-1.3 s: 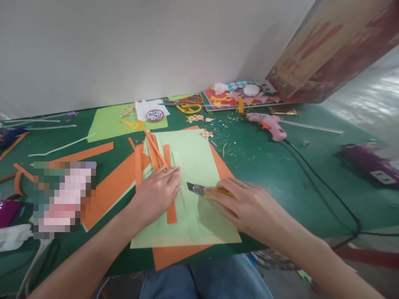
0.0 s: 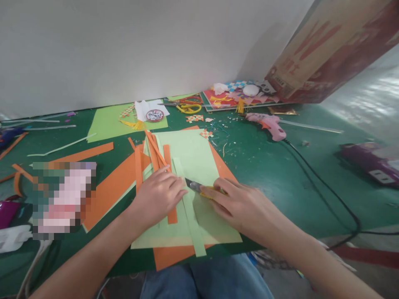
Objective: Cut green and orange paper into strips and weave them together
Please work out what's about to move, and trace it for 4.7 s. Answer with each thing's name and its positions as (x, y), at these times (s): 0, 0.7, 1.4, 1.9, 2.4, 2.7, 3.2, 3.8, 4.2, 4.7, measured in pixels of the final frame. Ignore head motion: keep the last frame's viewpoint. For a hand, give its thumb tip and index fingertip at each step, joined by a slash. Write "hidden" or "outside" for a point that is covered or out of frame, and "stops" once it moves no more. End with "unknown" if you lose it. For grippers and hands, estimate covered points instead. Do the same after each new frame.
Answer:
yellow utility knife: (211, 193) (208, 190) (202, 175) (197, 166) (184, 150) stops
light green paper strip: (189, 206) (189, 207) (189, 207) (188, 206) (187, 208) (187, 208) (187, 208) (178, 195) (176, 199) (176, 199)
folded orange paper strip: (156, 153) (156, 153) (156, 153) (156, 153) (156, 153) (156, 153) (153, 159) (153, 156) (155, 139) (167, 136)
folded light green paper strip: hidden hidden hidden hidden (162, 173) (162, 173) (161, 174) (159, 164) (160, 146) (165, 133)
left hand: (189, 190)/(184, 186) (193, 198)/(181, 169) (192, 197)/(182, 169) (191, 197)/(182, 170) (160, 164)/(163, 157) (142, 156)/(148, 149) (152, 162)/(155, 157) (152, 162)/(158, 152) (154, 155)/(155, 143) (161, 158)/(158, 142)
right hand: (213, 197)/(202, 189) (209, 193)/(198, 186) (201, 177)/(194, 172) (197, 169)/(190, 162) (173, 153)/(166, 147) (165, 160)/(154, 148) (174, 147)/(160, 132) (175, 174)/(169, 164) (169, 155)/(169, 166) (165, 169)/(172, 176)

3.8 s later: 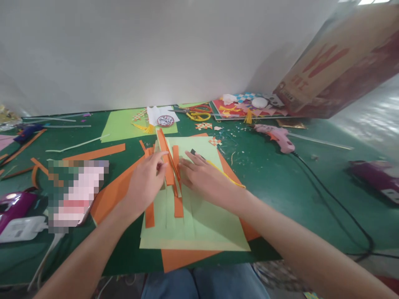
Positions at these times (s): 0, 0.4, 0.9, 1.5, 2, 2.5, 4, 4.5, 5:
yellow utility knife: (218, 170) (218, 170) (218, 170) (218, 170) (218, 170) (218, 170) (218, 170) (218, 170) (206, 160)
folded orange paper strip: (166, 158) (172, 142) (184, 140) (186, 139) (186, 139) (187, 140) (198, 132) (188, 161) (189, 161)
folded light green paper strip: (171, 166) (174, 148) (182, 137) (183, 136) (184, 136) (185, 136) (179, 164) (179, 157) (179, 157)
left hand: (165, 163)/(171, 154) (170, 157)/(170, 146) (176, 160)/(174, 145) (177, 159)/(175, 146) (177, 160)/(176, 147) (177, 159)/(176, 147) (174, 174)/(179, 175) (189, 183)/(193, 184) (194, 187)/(196, 188)
right hand: (185, 177)/(179, 167) (183, 158)/(182, 169) (178, 171)/(185, 178) (180, 170)/(186, 178) (180, 170)/(186, 179) (180, 171)/(186, 180) (200, 151)/(207, 159) (198, 174)/(204, 183) (200, 165)/(194, 169)

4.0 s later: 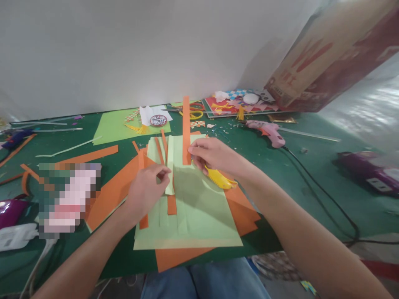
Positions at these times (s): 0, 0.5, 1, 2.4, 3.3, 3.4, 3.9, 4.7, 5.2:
yellow utility knife: (214, 174) (214, 174) (198, 159) (233, 181) (227, 206) (227, 207) (218, 215) (214, 199) (222, 216)
folded orange paper strip: (186, 131) (178, 161) (179, 161) (180, 160) (180, 161) (180, 161) (180, 161) (181, 161) (186, 171)
left hand: (166, 174)/(171, 175) (181, 183)/(185, 184) (186, 187)/(188, 187) (186, 192)/(191, 190) (183, 188)/(191, 187) (183, 188)/(191, 187) (184, 188)/(190, 187) (184, 189)/(190, 187) (195, 195)/(195, 195)
right hand: (190, 151)/(197, 159) (190, 174)/(196, 182) (192, 165)/(186, 169) (237, 186)/(224, 177) (238, 209)/(220, 204) (237, 210)/(219, 205) (223, 218)/(206, 203) (218, 201)/(204, 189) (229, 218)/(211, 204)

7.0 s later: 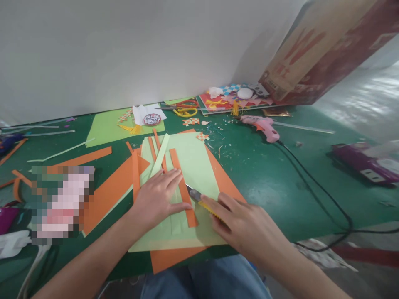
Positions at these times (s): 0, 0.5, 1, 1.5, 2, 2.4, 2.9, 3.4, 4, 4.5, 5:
yellow utility knife: (212, 210) (206, 195) (213, 214) (206, 195) (201, 183) (198, 176) (204, 168) (210, 172) stops
folded orange paper strip: (183, 187) (182, 187) (187, 203) (186, 203) (186, 204) (186, 203) (184, 206) (180, 199) (170, 176) stops
folded light green paper strip: (158, 161) (158, 161) (158, 161) (158, 161) (158, 161) (158, 161) (154, 154) (160, 154) (176, 164) (171, 170) (173, 163)
left hand: (194, 208)/(184, 175) (195, 211)/(185, 177) (195, 213)/(184, 176) (195, 213)/(183, 175) (193, 212)/(182, 174) (193, 211)/(183, 175) (164, 170)/(162, 163) (153, 166)/(152, 173) (178, 185)/(170, 184) (175, 183)/(178, 177) (180, 186)/(188, 174)
right hand: (217, 210)/(201, 197) (210, 198)/(198, 185) (220, 214)/(203, 200) (208, 198)/(196, 185) (203, 185)/(192, 174) (199, 178)/(189, 168) (206, 175)/(201, 160) (185, 224)/(175, 205) (182, 182)/(190, 202) (180, 196)/(173, 187) (184, 191)/(177, 180)

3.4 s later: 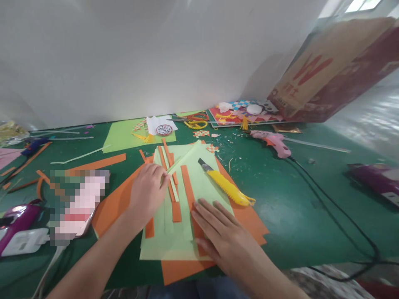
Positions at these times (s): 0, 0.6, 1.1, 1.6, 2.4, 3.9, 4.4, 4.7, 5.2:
yellow utility knife: (224, 183) (224, 183) (224, 183) (224, 183) (224, 179) (233, 221) (226, 229) (228, 228) (224, 213)
folded orange paper strip: (193, 208) (187, 184) stops
folded light green paper strip: (178, 163) (196, 173) (189, 178) (190, 172) stops
left hand: (168, 174)/(167, 180) (193, 194)/(185, 192) (189, 191)/(192, 185) (194, 194)/(201, 183) (193, 195)/(194, 194) (193, 198)/(197, 196) stops
right hand: (198, 233)/(188, 213) (197, 191)/(204, 212) (194, 205)/(187, 195) (197, 200)/(190, 189) (217, 190)/(210, 182) (249, 229)/(228, 218) (237, 238)/(220, 225) (243, 238)/(223, 225) (231, 218)/(217, 207)

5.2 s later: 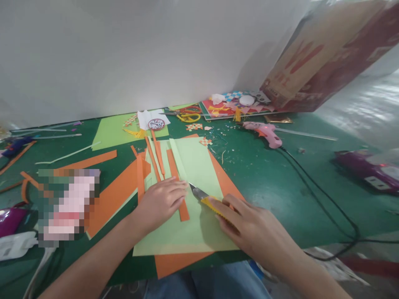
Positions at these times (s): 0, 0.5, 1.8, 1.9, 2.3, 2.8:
yellow utility knife: (214, 207) (220, 219) (218, 217) (219, 218) (218, 215) (219, 196)
folded light green paper strip: (180, 166) (184, 174) (188, 190) (188, 190) stops
left hand: (185, 194)/(191, 194) (193, 201)/(192, 193) (195, 204)/(193, 203) (197, 207)/(192, 203) (196, 209)/(187, 184) (195, 210)/(187, 183)
right hand: (222, 211)/(209, 200) (231, 228)/(213, 215) (230, 225)/(212, 212) (230, 229)/(213, 216) (231, 223)/(213, 210) (227, 202)/(214, 193)

